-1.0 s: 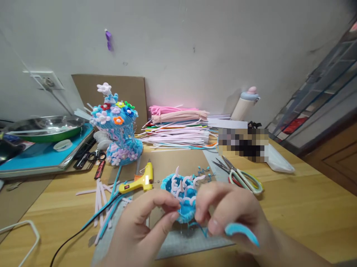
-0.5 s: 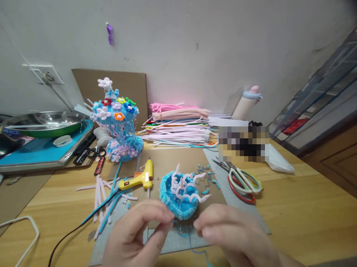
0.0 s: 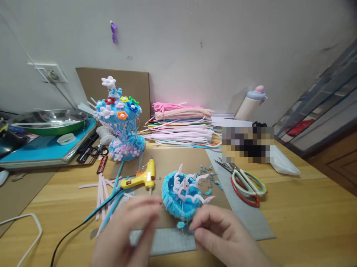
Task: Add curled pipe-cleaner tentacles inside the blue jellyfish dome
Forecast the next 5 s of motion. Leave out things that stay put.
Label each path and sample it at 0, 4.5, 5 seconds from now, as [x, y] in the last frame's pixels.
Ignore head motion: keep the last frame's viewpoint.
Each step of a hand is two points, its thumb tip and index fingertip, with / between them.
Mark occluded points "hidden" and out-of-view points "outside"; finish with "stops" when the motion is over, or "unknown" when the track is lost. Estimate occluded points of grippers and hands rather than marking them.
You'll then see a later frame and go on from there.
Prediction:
yellow hot glue gun: [143, 177] [142, 243] [139, 241]
curled blue pipe-cleaner tentacle: [184, 226] [198, 230] [194, 229]
left hand: [146, 210]/[154, 203] [134, 243]/[148, 255] [131, 242]/[148, 253]
right hand: [192, 231]/[190, 234] [207, 231]/[199, 227] [205, 232]/[198, 230]

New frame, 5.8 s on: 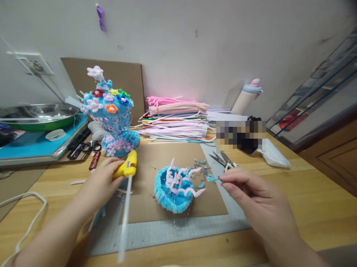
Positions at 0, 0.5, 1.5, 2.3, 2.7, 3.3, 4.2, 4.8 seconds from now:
yellow hot glue gun: [128, 166] [139, 166] [133, 168] stops
blue jellyfish dome with pink tentacles: [174, 189] [174, 189] [174, 189] [177, 195] stops
left hand: [127, 172]/[127, 164] [142, 178]/[143, 158] [162, 192]/[154, 177] [166, 212]/[166, 189] [166, 215]/[167, 190] [165, 212]/[166, 189] stops
right hand: [223, 182]/[221, 181] [226, 184]/[220, 184] [210, 196]/[204, 199] [199, 198]/[193, 199] [200, 197]/[193, 201] [196, 198]/[191, 203] [196, 199]/[191, 205] [193, 198]/[187, 200]

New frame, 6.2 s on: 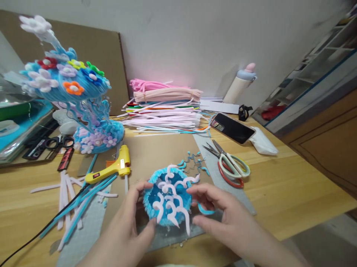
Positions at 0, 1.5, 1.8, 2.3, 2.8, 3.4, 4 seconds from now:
curled blue pipe-cleaner tentacle: [204, 211] [179, 242] [179, 242] [180, 241] [178, 235] [167, 224] [195, 188]
right hand: [194, 215]/[186, 194] [182, 195]/[183, 199] [182, 194]/[183, 199] [183, 191]/[181, 197] [181, 190]/[179, 195] [176, 240]/[175, 222] [188, 190]/[185, 188]

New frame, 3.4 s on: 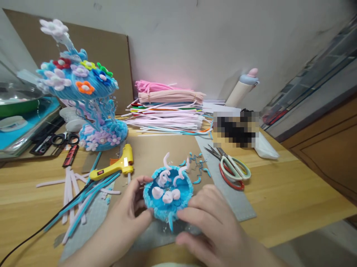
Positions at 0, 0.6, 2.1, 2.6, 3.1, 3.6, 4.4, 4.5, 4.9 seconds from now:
blue jellyfish dome with pink tentacles: [168, 193] [167, 196] [170, 194] [171, 196] [162, 173] stops
curled blue pipe-cleaner tentacle: [171, 220] [197, 187] [189, 196] [187, 200] [176, 174] [173, 176] [177, 173] stops
left hand: [159, 208]/[151, 183] [159, 208]/[151, 183] [151, 195]/[142, 169] [162, 190]/[157, 178] [154, 168]/[155, 156] [151, 169]/[153, 156] [151, 169]/[153, 161] stops
right hand: [180, 236]/[178, 218] [191, 189]/[188, 187] [184, 196]/[180, 200] [182, 200]/[177, 204] [169, 173]/[166, 174] [173, 176]/[169, 180] [175, 178]/[174, 180] [174, 177]/[174, 179] [174, 176]/[172, 177]

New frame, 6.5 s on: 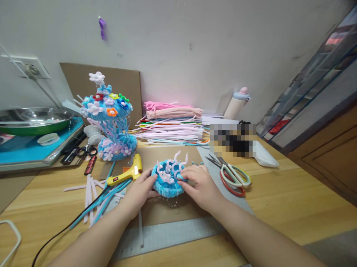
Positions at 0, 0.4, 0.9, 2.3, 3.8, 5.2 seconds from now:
curled blue pipe-cleaner tentacle: [179, 176] [177, 171] [176, 171] [176, 175] [174, 171] [176, 168]
right hand: [179, 181]/[178, 182] [178, 178]/[174, 177] [177, 178]/[172, 176] [178, 180]/[174, 174] [184, 184]/[173, 182] [182, 185]/[172, 183]

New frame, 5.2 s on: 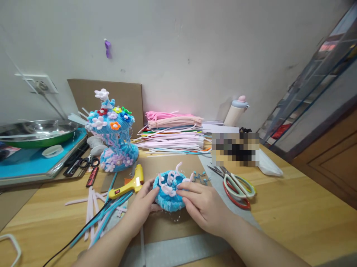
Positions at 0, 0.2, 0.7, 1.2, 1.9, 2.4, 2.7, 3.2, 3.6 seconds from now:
curled blue pipe-cleaner tentacle: [178, 181] [179, 181] [178, 181] [179, 182] [179, 182] [179, 185] [180, 189] [179, 185] [178, 183]
right hand: [185, 200]/[175, 196] [185, 199]/[174, 196] [185, 198]/[174, 195] [185, 198]/[174, 195] [185, 199]/[173, 195] [185, 201]/[175, 197] [191, 198]/[182, 195] [183, 203]/[169, 192] [186, 199]/[173, 190]

